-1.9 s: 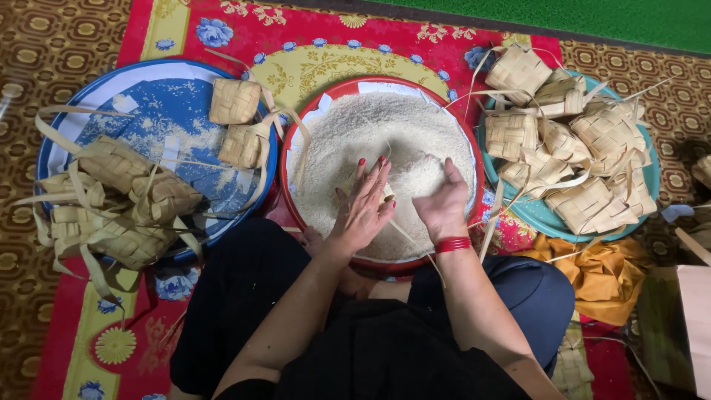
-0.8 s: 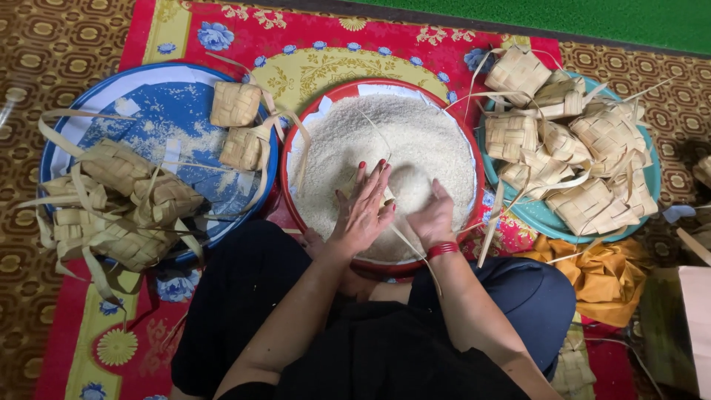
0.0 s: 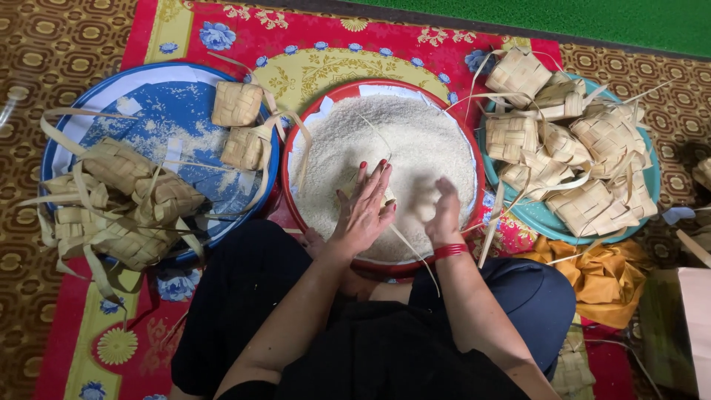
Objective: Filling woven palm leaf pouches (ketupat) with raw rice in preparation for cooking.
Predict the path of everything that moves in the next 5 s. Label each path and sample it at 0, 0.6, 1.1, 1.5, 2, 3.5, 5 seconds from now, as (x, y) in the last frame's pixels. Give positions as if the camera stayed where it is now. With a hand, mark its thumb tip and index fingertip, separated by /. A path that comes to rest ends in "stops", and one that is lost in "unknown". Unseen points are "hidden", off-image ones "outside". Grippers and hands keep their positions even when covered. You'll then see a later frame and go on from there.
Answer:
right hand: (441, 176)/(437, 175) (448, 151)/(431, 151) (439, 186)/(445, 181) (442, 170)/(425, 163) (456, 147)/(437, 146) (437, 184)/(436, 181) (425, 189)/(415, 186)

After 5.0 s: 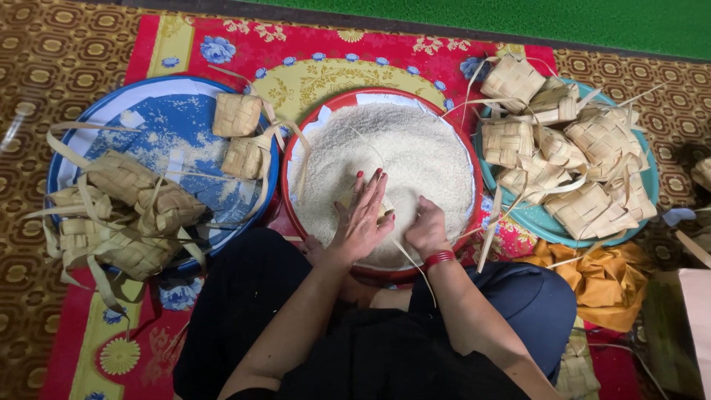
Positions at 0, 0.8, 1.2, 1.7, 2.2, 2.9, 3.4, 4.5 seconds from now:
right hand: (424, 195)/(414, 192) (436, 166)/(423, 165) (422, 196)/(412, 197) (444, 161)/(428, 161) (428, 182)/(423, 176) (436, 164)/(422, 167) (421, 191)/(430, 182) (435, 168)/(419, 171)

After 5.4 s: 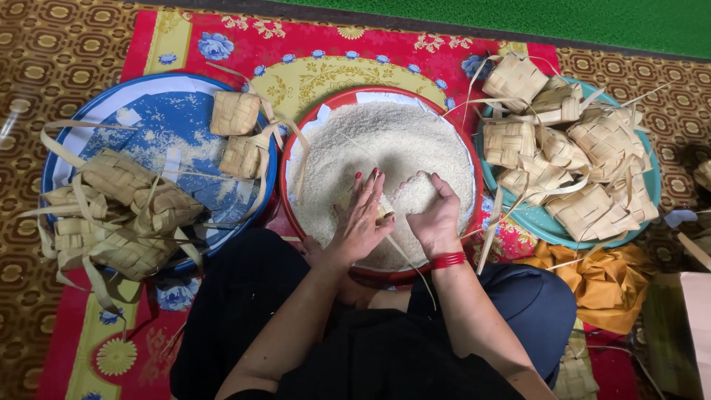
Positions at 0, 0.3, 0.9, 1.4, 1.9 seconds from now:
right hand: (436, 173)/(420, 168) (433, 174)/(421, 174) (398, 193)/(391, 190) (389, 192)/(379, 190) (377, 195)/(374, 191)

